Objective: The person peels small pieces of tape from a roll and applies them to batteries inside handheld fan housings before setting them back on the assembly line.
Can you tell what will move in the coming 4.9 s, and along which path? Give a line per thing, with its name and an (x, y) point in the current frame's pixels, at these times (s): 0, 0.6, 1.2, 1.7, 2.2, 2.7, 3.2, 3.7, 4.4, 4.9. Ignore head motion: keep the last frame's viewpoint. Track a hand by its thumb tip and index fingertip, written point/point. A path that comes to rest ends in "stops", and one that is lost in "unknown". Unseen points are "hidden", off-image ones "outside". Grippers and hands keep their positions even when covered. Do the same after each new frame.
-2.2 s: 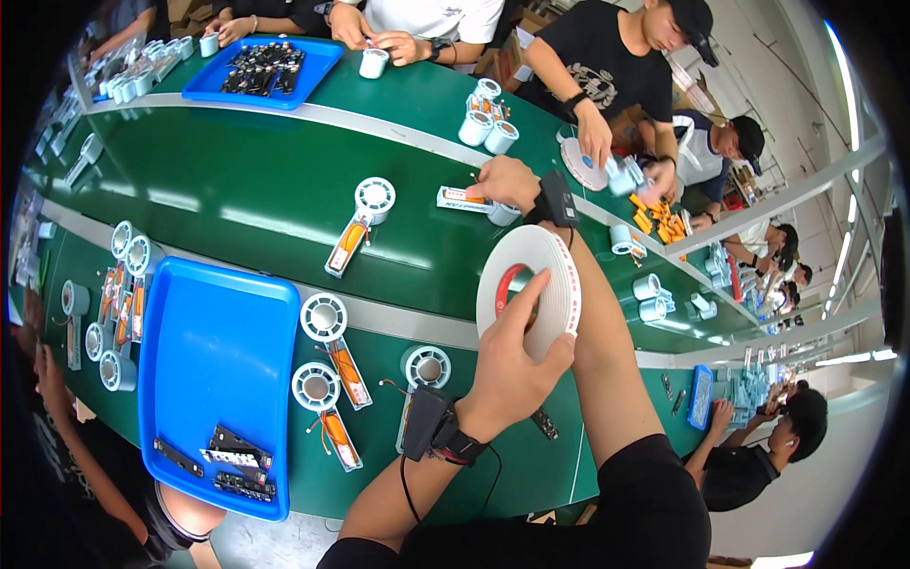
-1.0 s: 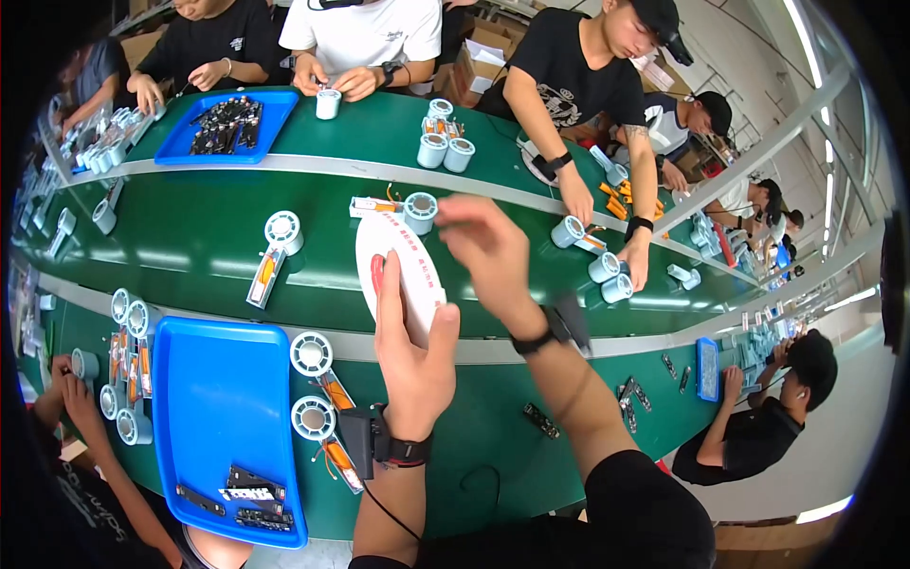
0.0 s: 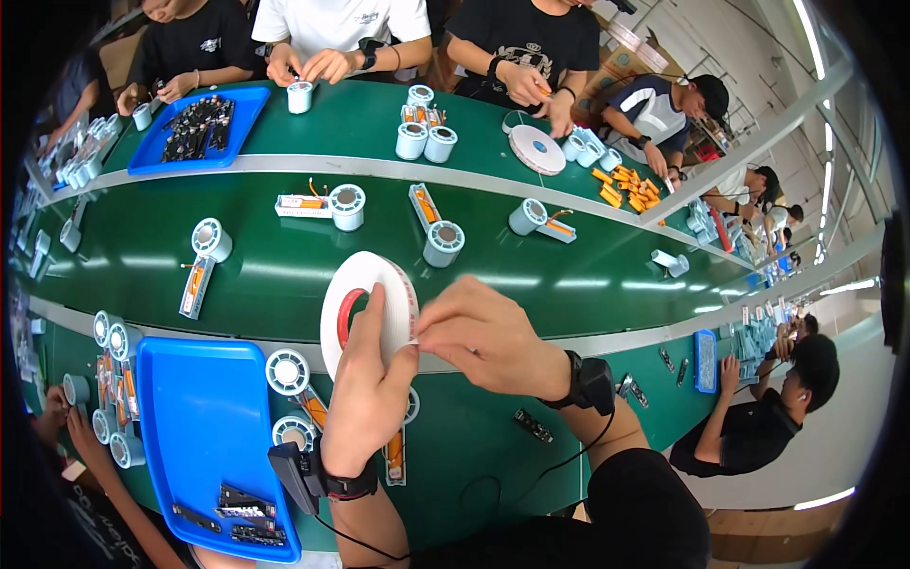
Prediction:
white foam tape roll: (368, 316) (328, 299) (346, 292) (351, 291) (352, 292) (370, 288) (315, 289) (323, 299) (311, 294) (313, 291)
small piece of white tape: hidden hidden hidden hidden hidden hidden hidden (379, 319) (396, 201) (387, 203)
left hand: (407, 348)/(377, 295) (346, 324)/(315, 269) (370, 330)/(332, 273) (380, 331)/(343, 268) (384, 333)/(347, 267) (399, 329)/(360, 264) (347, 310)/(304, 268) (376, 329)/(331, 269) (335, 325)/(302, 267) (336, 326)/(304, 262)
right hand: (429, 344)/(426, 340) (401, 180)/(392, 147) (366, 190)/(353, 169) (341, 192)/(324, 165) (320, 181)/(318, 176) (303, 180)/(303, 175) (359, 306)/(331, 284) (399, 324)/(382, 312) (396, 203)/(397, 206) (370, 210)/(372, 206)

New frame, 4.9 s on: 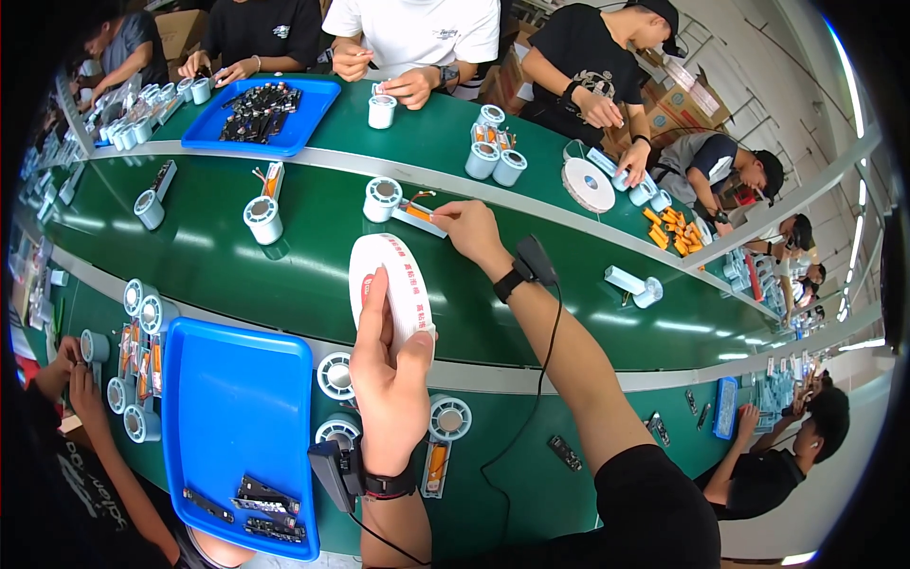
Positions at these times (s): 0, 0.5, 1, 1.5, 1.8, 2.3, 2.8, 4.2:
white foam tape roll: (392, 299) (383, 298) (344, 319) (424, 301) (486, 329) (462, 380) (415, 356) (470, 289)
light blue fan housing with battery: (402, 208) (402, 200) (440, 248) (452, 284) (457, 299) (457, 299) (457, 299) (499, 300)
small piece of white tape: (457, 218) (449, 220) (438, 221) (534, 331) (512, 363) (490, 364) (465, 365) (533, 412)
left hand: (413, 337)/(384, 268) (393, 336)/(367, 273) (366, 318)/(307, 288) (467, 334)/(418, 272) (516, 371)/(476, 296) (467, 426)/(454, 345) (424, 389)/(406, 303) (543, 331)/(463, 202)
right hand: (436, 221)/(437, 218) (419, 214)/(412, 208) (436, 236)/(438, 220) (535, 333)/(529, 323) (520, 377)/(511, 360) (493, 405)/(489, 389) (467, 366)/(466, 356) (532, 423)/(544, 388)

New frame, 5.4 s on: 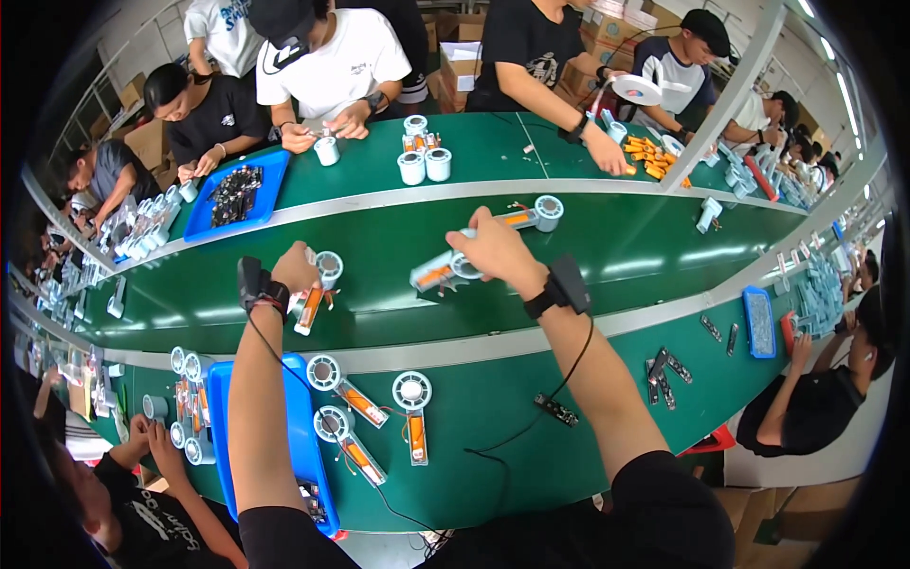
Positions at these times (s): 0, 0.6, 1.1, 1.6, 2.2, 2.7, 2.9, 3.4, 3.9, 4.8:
white foam tape roll: hidden (344, 272) (388, 357) (381, 366) (211, 359) (217, 354) (214, 355) (206, 370) (196, 380) (191, 377)
light blue fan housing with battery: (317, 289) (155, 421) stops
light blue fan housing with battery: (446, 266) (237, 301) stops
left hand: (309, 277)/(304, 250) (367, 327)/(335, 245) (444, 405)/(388, 319) (431, 406)/(390, 339) (227, 385)/(193, 335) (228, 381)/(208, 334) (226, 384)/(205, 334) (207, 394)/(190, 343) (198, 404)/(181, 355) (185, 402)/(183, 358)
right hand: (452, 234)/(472, 215) (466, 285)/(468, 262) (447, 385)/(441, 365) (448, 389)/(436, 387) (368, 268)/(364, 263) (356, 278)/(358, 281) (349, 278)/(348, 282) (328, 274)/(326, 279) (309, 283)/(310, 277) (276, 296)/(273, 292)

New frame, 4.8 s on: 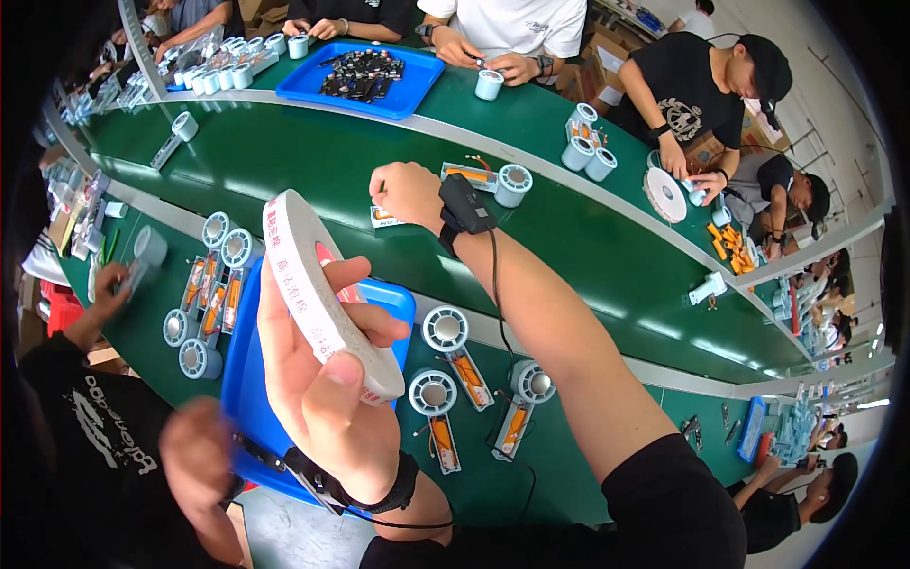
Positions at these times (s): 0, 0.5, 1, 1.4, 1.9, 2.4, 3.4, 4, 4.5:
white foam tape roll: (330, 296) (331, 301) (463, 262) (589, 317) (593, 346) (526, 304) (483, 266) (455, 257) (437, 260)
light blue fan housing with battery: (491, 181) (469, 148) (586, 278) (687, 330) (687, 330) (687, 330) (559, 297) (530, 287) (517, 276)
small piece of white tape: hidden hidden hidden hidden (635, 390) (637, 344) (510, 328) (486, 317) hidden
left hand: (335, 356)/(293, 247) (323, 342)/(296, 245) (489, 330)/(437, 229) (601, 376)/(600, 296) (599, 388)/(604, 327) (559, 339)/(557, 271) (508, 320)/(519, 263) (481, 300)/(491, 248) (462, 312)/(479, 254)
right hand: (380, 205)/(377, 199) (404, 167)/(411, 142) (592, 274)/(593, 235) (629, 365)/(656, 331) (628, 397)/(654, 393) (638, 362)/(660, 324) (515, 329)/(524, 307) (491, 316)/(509, 293) (471, 302)/(489, 281)

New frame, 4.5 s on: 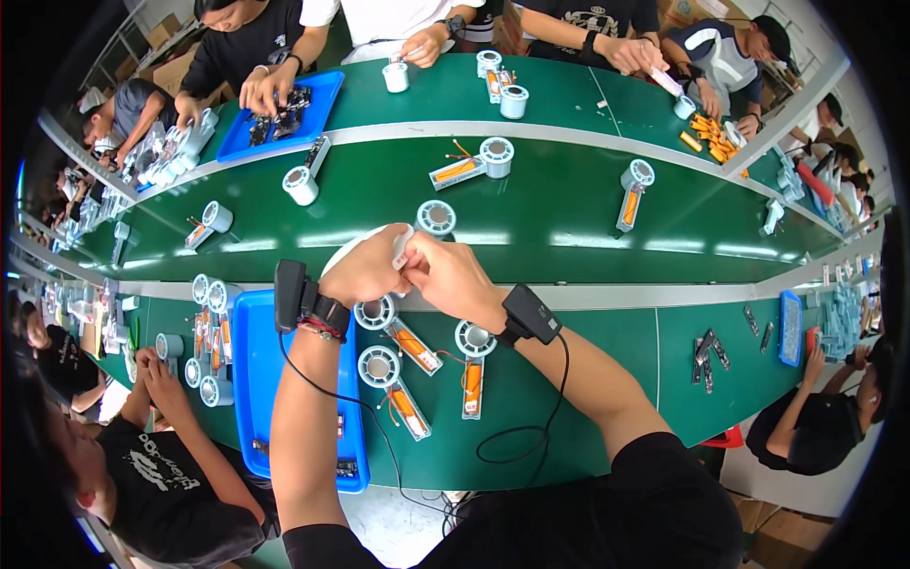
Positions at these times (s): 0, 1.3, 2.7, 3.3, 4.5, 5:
white foam tape roll: (367, 249) (300, 210) (539, 409) (376, 320) (359, 256) (312, 293)
light blue fan housing with battery: (428, 239) (356, 211) (141, 254) stops
light blue fan housing with battery: (475, 164) (602, 246) (517, 230) stops
left hand: (402, 288)/(408, 230) (325, 239)/(330, 191) (546, 443)/(522, 381) (350, 374)/(349, 267) (392, 297)/(359, 224) (377, 323)/(318, 253)
right hand: (404, 276)/(411, 252) (608, 239)/(603, 213) (594, 453)/(599, 452) (506, 260)/(506, 260) (447, 242)/(421, 239) (386, 310)/(355, 298)

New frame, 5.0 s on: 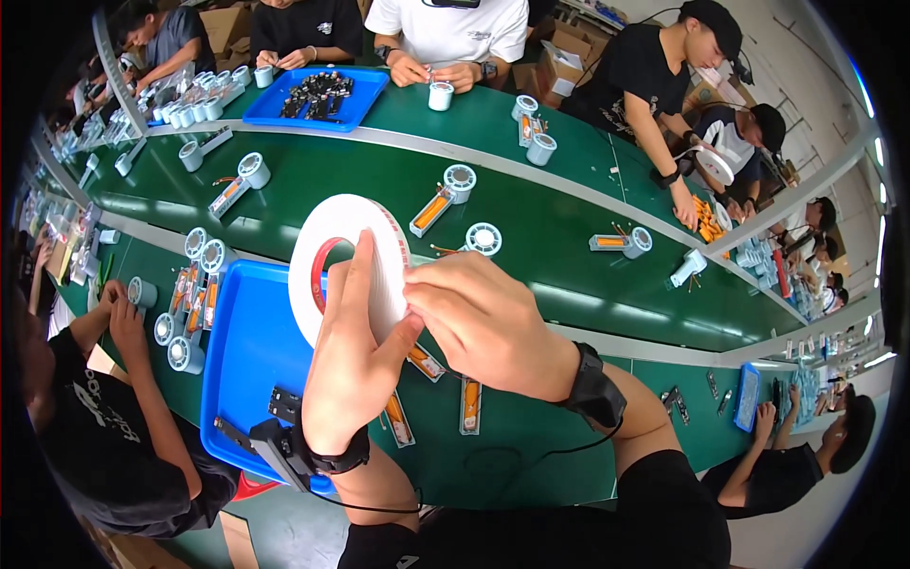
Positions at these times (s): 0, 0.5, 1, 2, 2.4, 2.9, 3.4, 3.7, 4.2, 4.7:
white foam tape roll: (350, 275) (298, 273) (257, 269) (254, 262) (246, 269) (249, 264) (342, 272) (372, 271) (280, 257) (263, 262)
left hand: (409, 319)/(366, 237) (335, 305)/(299, 246) (270, 294)/(246, 244) (278, 287)/(245, 239) (259, 297)/(234, 248) (275, 287)/(238, 242) (384, 289)/(350, 232) (419, 309)/(389, 237) (290, 274)/(252, 226) (275, 279)/(241, 235)
right hand: (426, 308)/(410, 287) (381, 285)/(369, 280) (390, 203)/(388, 200) (348, 205)/(350, 206) (330, 198)/(333, 198) (308, 185)/(307, 180) (406, 303)/(386, 270) (446, 296)/(425, 274) (458, 172)/(459, 164) (430, 188)/(432, 188)

